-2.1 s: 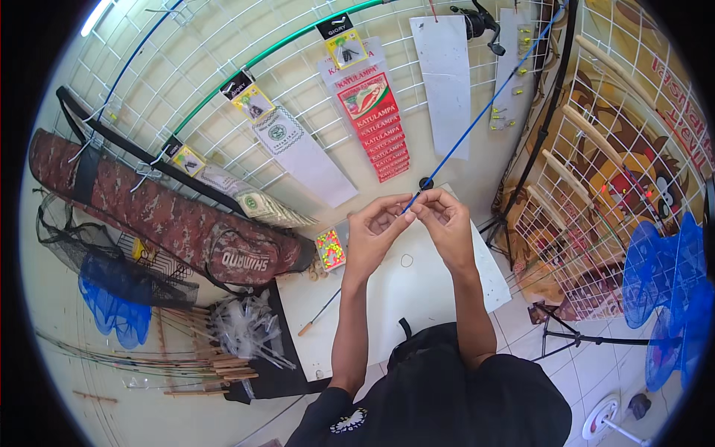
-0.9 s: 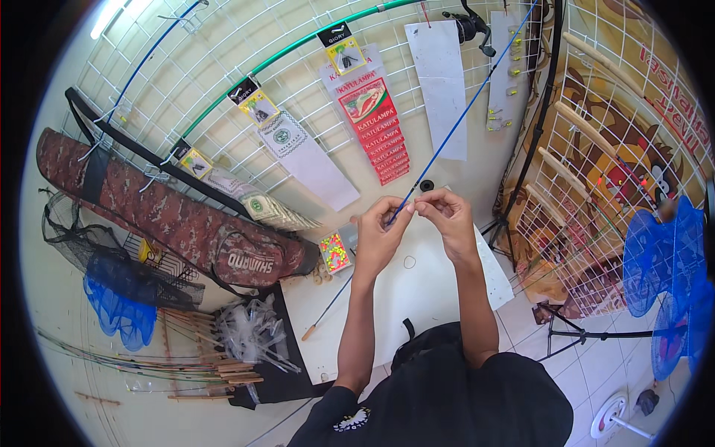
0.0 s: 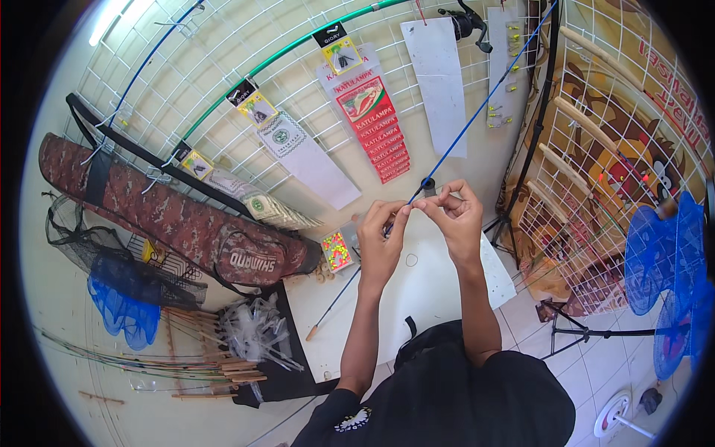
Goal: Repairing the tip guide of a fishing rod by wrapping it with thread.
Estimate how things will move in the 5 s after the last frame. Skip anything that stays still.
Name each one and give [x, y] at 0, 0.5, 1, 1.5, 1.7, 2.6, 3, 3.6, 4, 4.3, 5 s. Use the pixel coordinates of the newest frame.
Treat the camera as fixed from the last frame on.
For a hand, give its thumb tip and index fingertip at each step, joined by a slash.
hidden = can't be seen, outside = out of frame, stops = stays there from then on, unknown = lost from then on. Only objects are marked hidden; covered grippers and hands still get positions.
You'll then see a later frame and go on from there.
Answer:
thin blue fishing rod with wooden handle: [416, 196] [418, 194] [418, 194] [417, 192] [417, 191] [417, 192] [418, 192] [424, 191] [427, 189] [428, 186] [443, 178]
right hand: [423, 203]/[443, 198] [427, 199]/[443, 198] [426, 198]/[442, 196] [428, 194]/[444, 195] [427, 195]/[442, 194] [426, 197]/[440, 195] [427, 195]/[438, 192] [426, 196]/[428, 187] [431, 190]/[429, 190] [437, 187]/[433, 185] [497, 122]/[495, 117]

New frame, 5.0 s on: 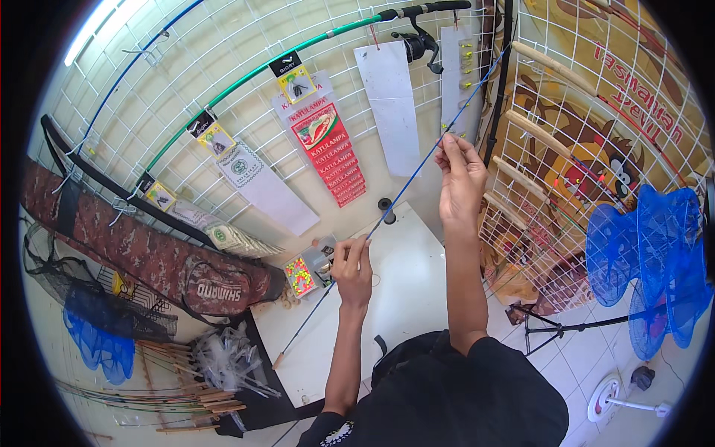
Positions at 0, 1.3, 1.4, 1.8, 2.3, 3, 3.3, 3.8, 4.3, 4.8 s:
thin blue fishing rod with wooden handle: [398, 199] [399, 200] [399, 199] [401, 200] [395, 215] [367, 298] [359, 314] [354, 327] [355, 327] [365, 323]
left hand: [364, 244]/[365, 237] [366, 245]/[365, 238] [366, 245]/[366, 237] [368, 246]/[367, 238] [372, 248]/[371, 237] [328, 338]/[325, 333] [320, 354]/[315, 346] [304, 377]/[298, 369] [398, 285]/[394, 269] [411, 285]/[414, 283]
right hand: [448, 141]/[446, 137] [452, 143]/[457, 137] [452, 142]/[456, 137] [455, 143]/[456, 137] [469, 145]/[469, 143] [507, 157]/[509, 158] [490, 176]/[491, 177] [430, 248]/[433, 248] [427, 263]/[428, 263] [462, 239]/[459, 238]

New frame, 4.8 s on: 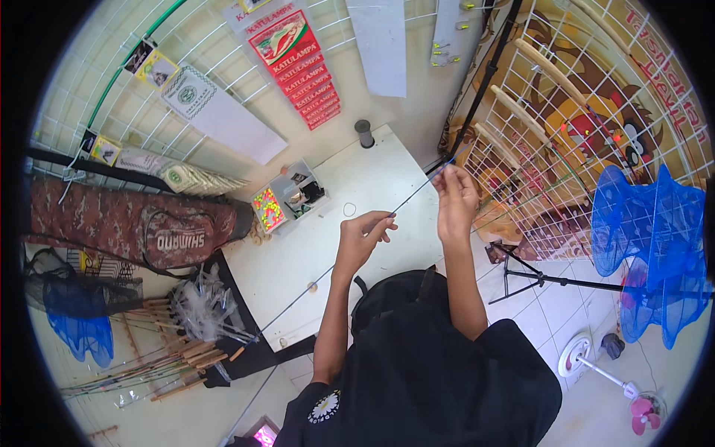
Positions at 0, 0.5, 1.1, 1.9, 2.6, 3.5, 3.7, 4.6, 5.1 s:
thin blue fishing rod with wooden handle: [337, 263] [339, 267] [339, 268] [339, 267] [331, 265] [336, 284] [340, 288] [343, 278] [343, 278]
left hand: [390, 220]/[393, 217] [390, 225]/[391, 219] [392, 225]/[391, 219] [390, 225]/[391, 219] [395, 214]/[395, 213] [410, 230]/[410, 226] [411, 242]/[411, 232] [271, 214]/[269, 205] [275, 208]/[272, 200]
right hand: [450, 171]/[447, 169] [475, 152]/[478, 149] [478, 146]/[480, 139] [479, 145]/[483, 142] [430, 207]/[430, 202] stops

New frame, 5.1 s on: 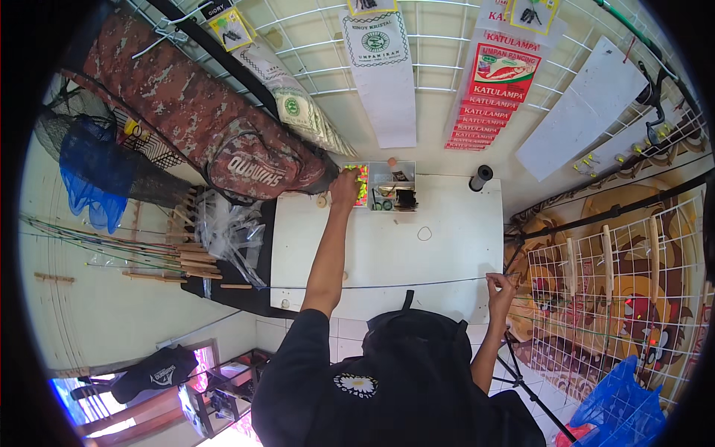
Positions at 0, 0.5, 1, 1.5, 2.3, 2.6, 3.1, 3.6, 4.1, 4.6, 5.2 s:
left hand: [357, 183]/[359, 174] [363, 182]/[357, 177] [383, 237]/[383, 233] [377, 191]/[379, 188] [383, 195]/[380, 192] [384, 195]/[383, 193] [384, 195]/[384, 193] [383, 199]/[384, 194] [382, 199]/[383, 196] [353, 184]/[359, 178] [353, 207]/[348, 202]
right hand: [490, 279]/[489, 274] [494, 281]/[496, 280] [495, 283]/[497, 282] [494, 292]/[495, 291] [497, 282]/[498, 281] [500, 282]/[501, 280] [503, 281]/[504, 280] [502, 280]/[503, 278] [502, 278]/[503, 276] [501, 278]/[502, 277] [495, 287]/[497, 283]

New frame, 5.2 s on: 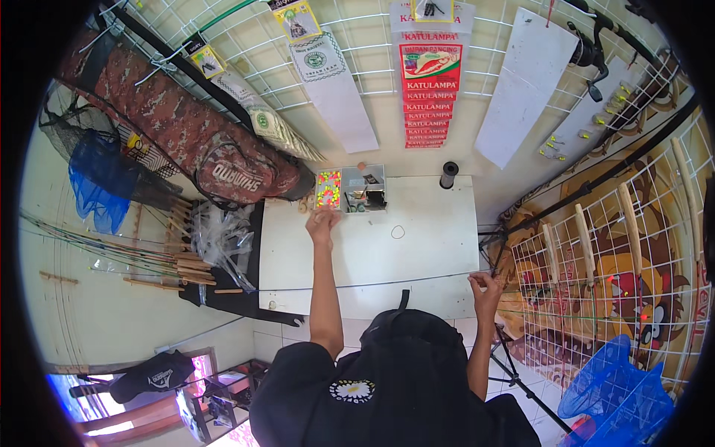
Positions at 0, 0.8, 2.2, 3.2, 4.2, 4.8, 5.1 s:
left hand: [332, 209]/[327, 206] [455, 280]/[450, 265] [467, 278]/[469, 272] [463, 277]/[465, 270] [466, 277]/[468, 272] [465, 272]/[463, 273] [454, 256]/[451, 258]

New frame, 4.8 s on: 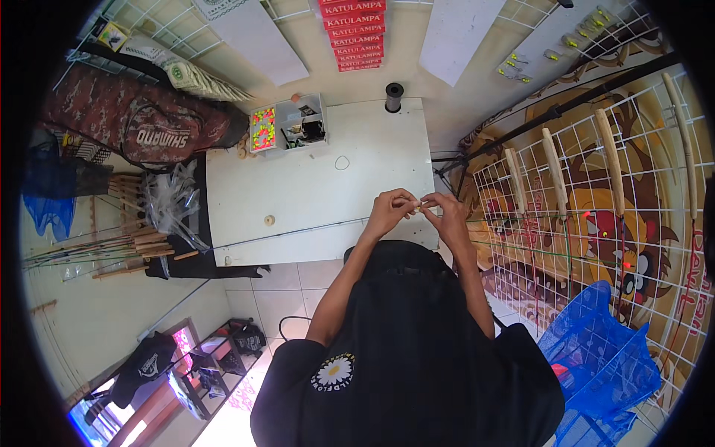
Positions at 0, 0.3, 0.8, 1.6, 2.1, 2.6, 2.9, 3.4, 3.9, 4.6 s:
small yellow bead: [419, 207] [427, 200] [433, 187] hidden hidden [424, 215] [420, 215] [417, 216] hidden hidden
left hand: [417, 202]/[416, 203] [403, 185]/[401, 187] [408, 160]/[413, 164] [414, 155]/[417, 157] [437, 180]/[433, 179] [440, 184]/[437, 188] [438, 185]/[436, 189] [436, 188]/[433, 191] [432, 195]/[430, 195] [430, 181]/[434, 184]
right hand: [424, 209]/[427, 200] [432, 204]/[433, 199] [438, 192]/[438, 187] [439, 193]/[440, 190] [439, 196]/[442, 192] [438, 197]/[439, 193] [436, 198]/[436, 192] [437, 198]/[437, 197] [440, 198]/[438, 197] [439, 193]/[440, 190]

